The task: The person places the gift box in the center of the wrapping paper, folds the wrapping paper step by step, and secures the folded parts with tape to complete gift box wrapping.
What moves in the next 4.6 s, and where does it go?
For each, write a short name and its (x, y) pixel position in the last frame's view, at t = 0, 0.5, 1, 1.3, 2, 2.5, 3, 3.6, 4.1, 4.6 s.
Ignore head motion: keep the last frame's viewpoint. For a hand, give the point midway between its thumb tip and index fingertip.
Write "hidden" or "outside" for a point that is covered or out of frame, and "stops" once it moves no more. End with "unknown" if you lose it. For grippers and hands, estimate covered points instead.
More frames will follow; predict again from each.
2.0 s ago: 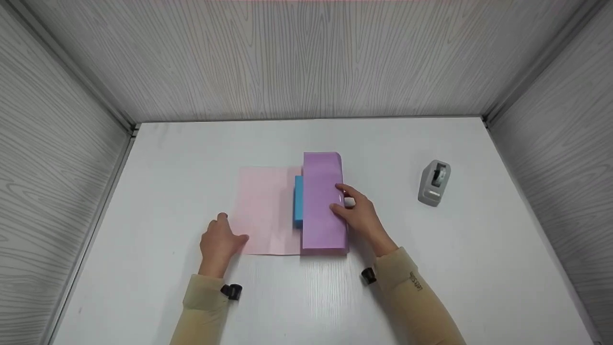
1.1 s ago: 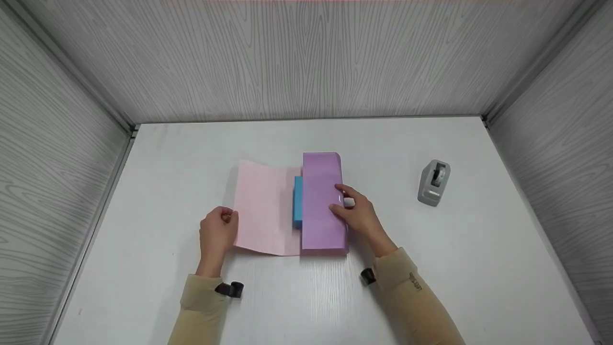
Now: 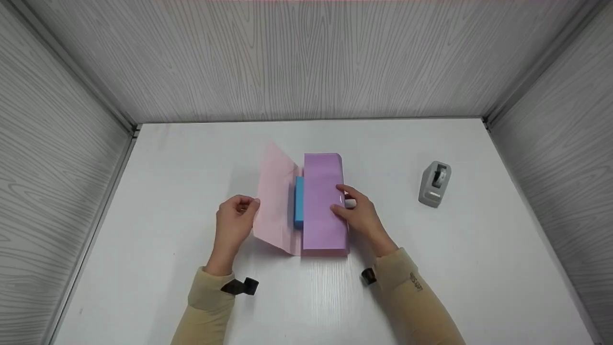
left hand: (254, 198) (279, 195) (306, 194) (313, 197) (318, 201) (317, 201) (317, 200) (317, 201) (320, 201) (313, 202)

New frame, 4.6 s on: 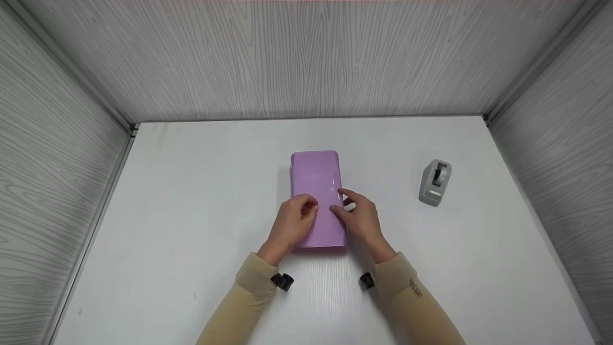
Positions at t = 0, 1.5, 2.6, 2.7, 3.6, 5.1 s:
left hand: (313, 202) (297, 195) stops
right hand: (332, 193) (330, 194) (330, 193) (329, 194) (342, 194) (438, 185)

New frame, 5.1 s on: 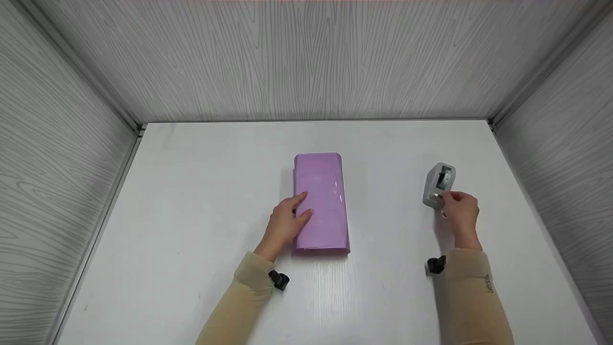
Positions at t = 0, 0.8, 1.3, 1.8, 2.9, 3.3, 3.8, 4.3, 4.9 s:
right hand: (442, 188) (441, 188) (442, 188) (446, 186) (436, 198) (431, 202) (436, 206) stops

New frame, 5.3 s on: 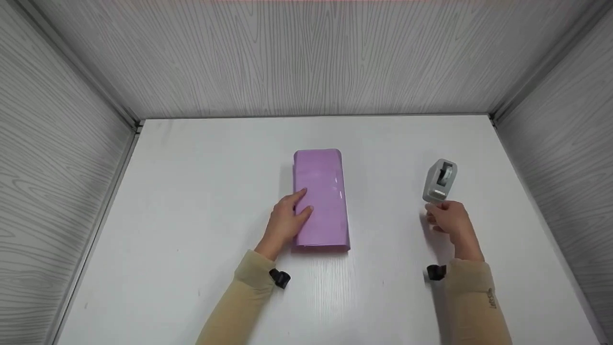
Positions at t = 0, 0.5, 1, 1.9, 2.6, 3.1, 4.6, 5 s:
piece of clear tape: (426, 206) (379, 206) (355, 204) (340, 206) stops
right hand: (422, 203) (376, 205) (355, 204) (340, 202) (338, 204) (339, 205) stops

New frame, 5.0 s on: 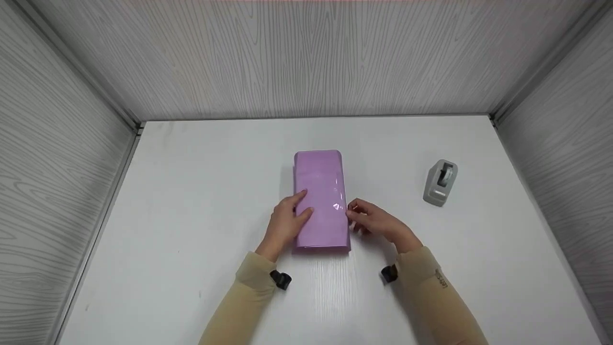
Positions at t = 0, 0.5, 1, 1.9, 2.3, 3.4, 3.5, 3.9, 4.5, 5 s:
left hand: (306, 195) (306, 194) (301, 199) (304, 210) (303, 202) (301, 197) stops
right hand: (342, 210) (349, 204) (337, 206) (338, 207) (331, 200) (334, 197) (334, 197) (331, 195) stops

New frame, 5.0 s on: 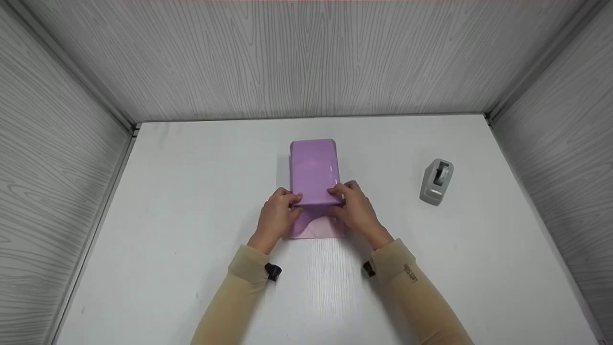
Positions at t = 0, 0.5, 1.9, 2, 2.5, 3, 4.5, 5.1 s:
right hand: (325, 195) (326, 196) (325, 196) (325, 196) (335, 194) (339, 207) (339, 213) (340, 214)

